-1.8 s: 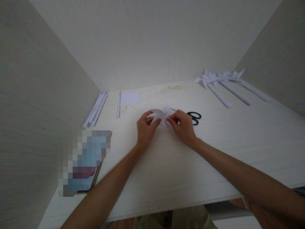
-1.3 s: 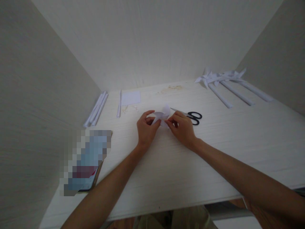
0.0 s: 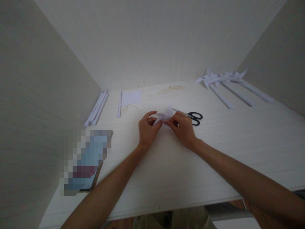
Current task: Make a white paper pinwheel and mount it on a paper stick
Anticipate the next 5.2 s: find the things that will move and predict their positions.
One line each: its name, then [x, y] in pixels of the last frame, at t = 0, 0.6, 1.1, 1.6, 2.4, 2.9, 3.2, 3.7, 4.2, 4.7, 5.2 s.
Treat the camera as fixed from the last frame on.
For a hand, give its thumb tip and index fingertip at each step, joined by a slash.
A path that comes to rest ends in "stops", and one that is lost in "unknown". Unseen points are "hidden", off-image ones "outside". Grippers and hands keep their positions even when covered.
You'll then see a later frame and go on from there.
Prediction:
right hand: [166, 120]/[171, 126] [167, 121]/[164, 120] [168, 120]/[163, 120] [167, 120]/[165, 120] stops

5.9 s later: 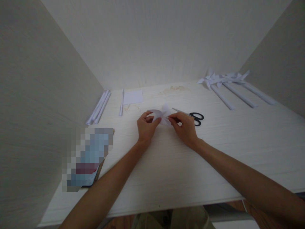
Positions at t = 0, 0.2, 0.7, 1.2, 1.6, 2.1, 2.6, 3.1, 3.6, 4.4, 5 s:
right hand: [170, 118]/[168, 120] [170, 119]/[168, 121] [169, 121]/[167, 123] [169, 122]/[168, 125] [169, 124]/[169, 128] [168, 122]/[168, 125] [166, 123]/[169, 125] [166, 122]/[176, 120] [165, 122]/[173, 122] [164, 125]/[165, 121] [166, 121]/[167, 120]

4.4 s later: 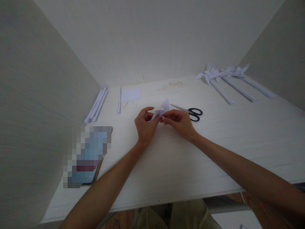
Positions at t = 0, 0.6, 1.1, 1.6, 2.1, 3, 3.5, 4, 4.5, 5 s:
right hand: [162, 121]/[163, 118] [164, 117]/[165, 116] [165, 116]/[167, 120] [165, 116]/[168, 121] [163, 117]/[168, 123] [165, 118]/[163, 121] [169, 115]/[169, 119] [168, 117]/[167, 118] [168, 119]/[169, 123] [168, 118]/[169, 121]

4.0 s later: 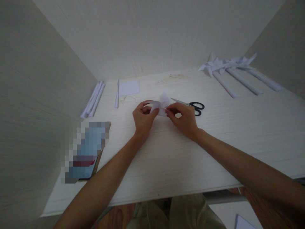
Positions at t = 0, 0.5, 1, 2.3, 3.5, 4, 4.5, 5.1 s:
right hand: [167, 111]/[167, 112] [168, 113]/[168, 117] [167, 112]/[168, 116] [168, 109]/[168, 112] [166, 111]/[168, 116] [167, 113]/[164, 115] [165, 110]/[170, 115] [164, 110]/[171, 117]

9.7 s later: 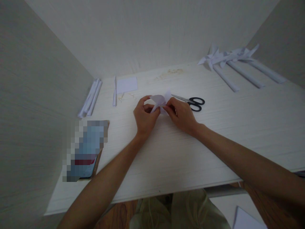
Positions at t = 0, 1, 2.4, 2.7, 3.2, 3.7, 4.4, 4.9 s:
right hand: [164, 107]/[167, 110] [163, 107]/[165, 112] [162, 110]/[165, 112] [163, 108]/[164, 111] [164, 108]/[162, 110] [169, 103]/[166, 103] [168, 106]/[166, 109] [168, 106]/[167, 110]

